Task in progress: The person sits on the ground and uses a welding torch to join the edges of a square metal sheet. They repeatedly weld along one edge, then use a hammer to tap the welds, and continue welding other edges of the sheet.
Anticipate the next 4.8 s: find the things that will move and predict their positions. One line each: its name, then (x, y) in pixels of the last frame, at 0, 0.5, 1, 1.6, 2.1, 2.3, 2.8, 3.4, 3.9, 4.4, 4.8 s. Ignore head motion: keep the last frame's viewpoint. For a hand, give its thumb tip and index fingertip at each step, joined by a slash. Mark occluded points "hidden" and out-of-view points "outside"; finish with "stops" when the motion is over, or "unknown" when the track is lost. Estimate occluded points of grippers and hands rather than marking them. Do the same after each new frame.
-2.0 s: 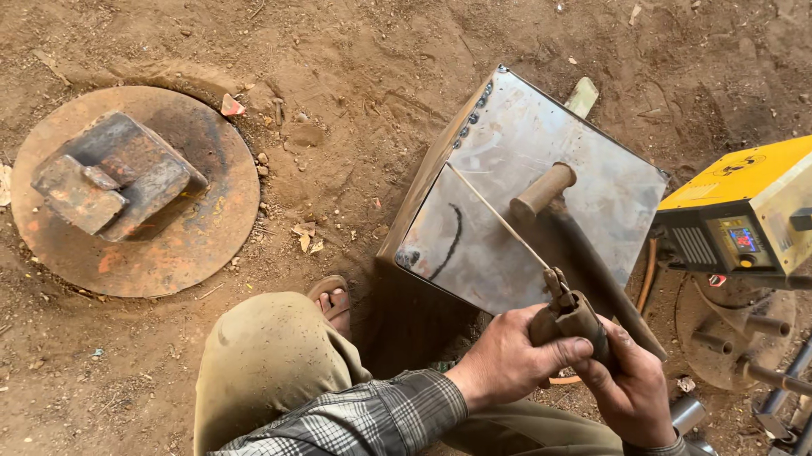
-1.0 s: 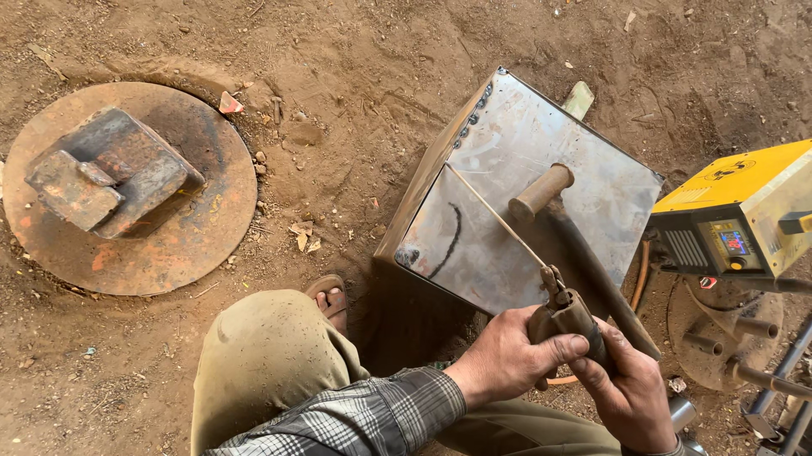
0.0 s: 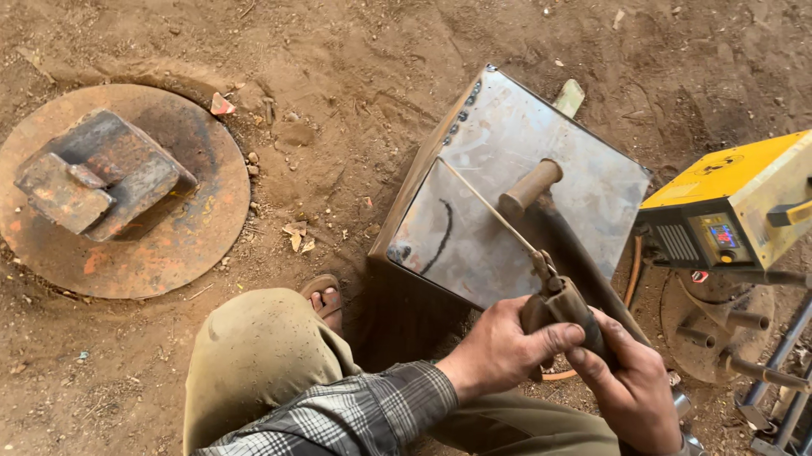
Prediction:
welding electrode holder with rod: (560, 309) (582, 319) (572, 308) (560, 342) (550, 334) (550, 336) (545, 329) (565, 318) (565, 329) stops
long-handled hammer: (562, 236) (562, 236) (562, 236) (566, 209) (458, 141) (460, 123) (477, 173) (568, 242) stops
left hand: (576, 331)/(579, 331) (591, 352)/(591, 329) (588, 340)/(587, 326) (575, 369)/(568, 344) (570, 360)/(563, 341) (568, 361)/(563, 345) (560, 357)/(553, 337) (576, 350)/(571, 331) (577, 358)/(574, 344) (571, 352)/(570, 345) (571, 353)/(574, 344)
right hand: (575, 348)/(580, 308) (584, 350)/(594, 304) (583, 348)/(591, 305) (568, 228)/(580, 204) (476, 159)/(490, 140) (472, 150)/(482, 125) (494, 198)/(504, 168) (580, 351)/(578, 303) (567, 361)/(581, 309) stops

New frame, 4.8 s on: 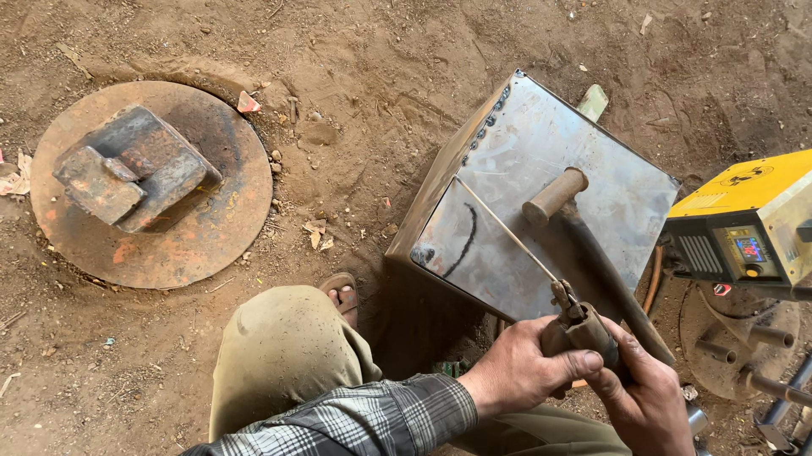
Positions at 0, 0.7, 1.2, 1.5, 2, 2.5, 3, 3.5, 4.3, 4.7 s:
welding electrode holder with rod: (582, 332) (585, 328) (594, 334) (607, 341) (623, 357) (593, 385) (558, 380) (553, 371) (557, 372) (555, 390)
long-handled hammer: (589, 243) (589, 243) (589, 243) (589, 243) (589, 243) (589, 258) (504, 162) (464, 189) (460, 201) (441, 203)
left hand: (596, 360)/(598, 351) (595, 360)/(591, 347) (610, 367)/(607, 357) (628, 374)/(624, 360) (636, 385)/(637, 355) (610, 426)/(588, 380) (575, 411)/(569, 390) (570, 407)/(559, 378) (572, 407)/(564, 386) (567, 419)/(569, 398)
right hand: (586, 366)/(599, 319) (597, 361)/(597, 311) (601, 368)/(617, 319) (610, 373)/(627, 322) (628, 389)/(630, 342) (589, 284)/(610, 246) (535, 199)/(529, 161) (488, 191)/(493, 165) (487, 223)/(485, 188) (476, 226)/(468, 200)

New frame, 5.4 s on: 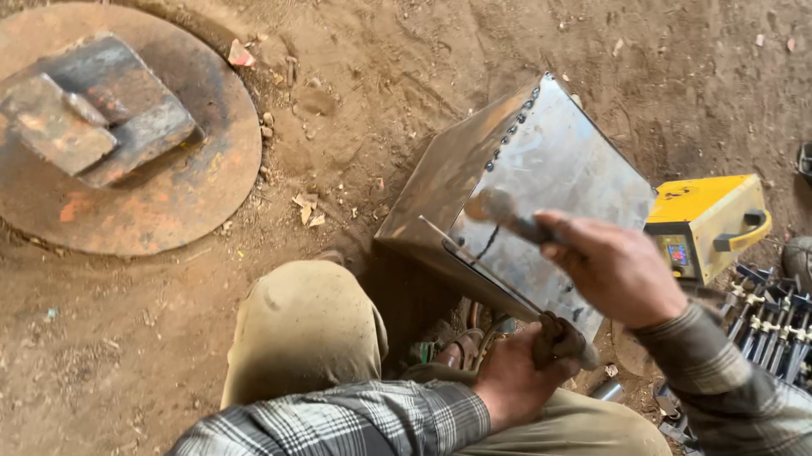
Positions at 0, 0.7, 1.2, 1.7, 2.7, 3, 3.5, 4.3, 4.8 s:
welding electrode holder with rod: (561, 341) (566, 339) (597, 339) (590, 338) (588, 335) (590, 333) (623, 345) (603, 340) (624, 358)
long-handled hammer: (535, 232) (606, 240) (641, 280) stops
left hand: (578, 365)/(574, 352) (577, 360)/(562, 345) (618, 370)/(604, 349) (610, 369)/(601, 352) (621, 366)/(608, 360) (625, 362)/(610, 361) (650, 383)/(633, 366) (633, 376)/(624, 361) (649, 405)/(633, 373)
right hand: (549, 251)/(541, 214) (589, 248)/(603, 221) (597, 371)/(601, 333) (592, 371)/(601, 330) (600, 374)/(599, 336) (605, 373)/(598, 341) (625, 385)/(636, 340) (611, 381)/(618, 339) (628, 400)/(639, 352)

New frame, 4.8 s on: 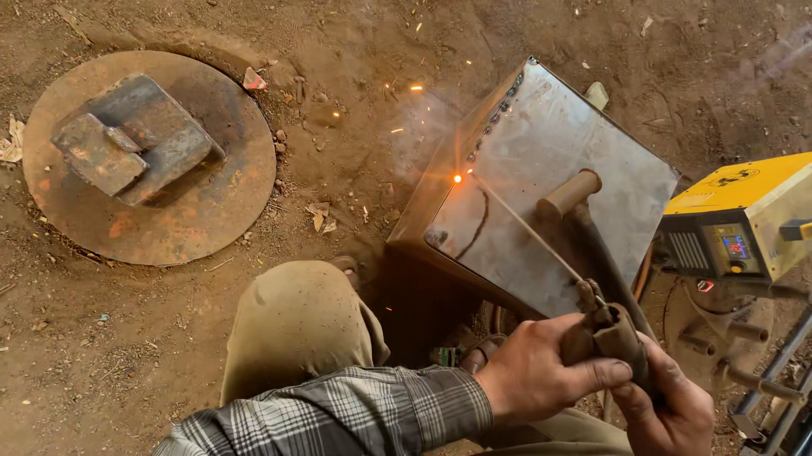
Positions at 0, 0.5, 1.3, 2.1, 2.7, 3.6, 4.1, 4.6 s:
welding electrode holder with rod: (608, 333) (596, 358) (611, 378) (447, 345) (420, 328) (431, 337) (428, 337) (441, 339)
long-handled hammer: (599, 246) (599, 246) (599, 246) (475, 213) (252, 159) (236, 161) (284, 215) (305, 231)
left hand: (619, 376)/(613, 346) (612, 397)/(602, 373) (629, 426)/(624, 385) (450, 369)/(447, 352) (424, 352)/(431, 339) (432, 359)/(435, 348) (434, 359)/(442, 356) (447, 358)/(448, 348)
right hand: (619, 381)/(635, 331) (612, 401)/(624, 348) (643, 413)/(643, 365) (498, 227)/(512, 205) (343, 184)/(364, 172) (336, 194)/(355, 189) (375, 240)/(375, 201) (390, 252)/(391, 210)

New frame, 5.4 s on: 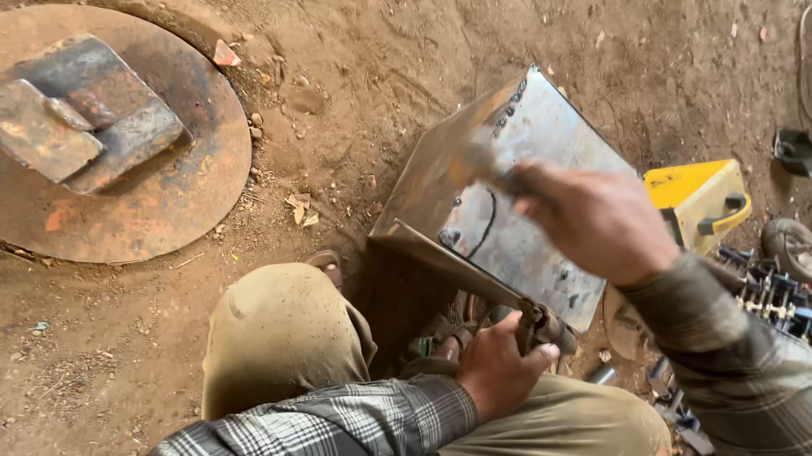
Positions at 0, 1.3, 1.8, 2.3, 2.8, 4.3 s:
welding electrode holder with rod: (542, 328) (569, 331) (577, 330) (577, 326) (578, 330) (569, 321)
long-handled hammer: (516, 185) (567, 143) (606, 63) (604, 102) (636, 44) (657, 46)
left hand: (553, 347)/(547, 339) (578, 352)/(572, 346) (590, 350)/(582, 345) (584, 351)/(579, 344) (587, 351)/(587, 341) (587, 343)/(574, 327)
right hand: (516, 202)/(515, 182) (571, 142)/(574, 135) (597, 85)/(598, 81) (592, 93)/(600, 91) (629, 42)/(627, 52) (653, 33)/(637, 44)

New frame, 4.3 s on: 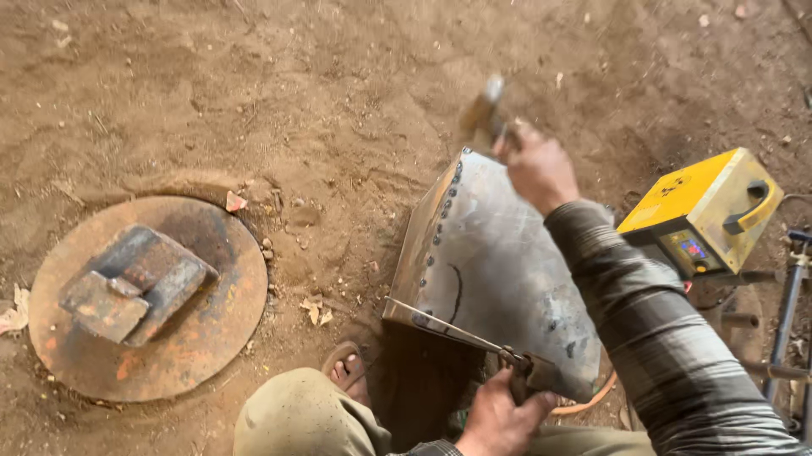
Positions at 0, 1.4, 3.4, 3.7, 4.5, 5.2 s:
welding electrode holder with rod: (533, 376) (698, 446) hidden hidden hidden hidden
left hand: (550, 397)/(542, 381) outside/(687, 443) unknown
right hand: (496, 129)/(495, 135) outside unknown

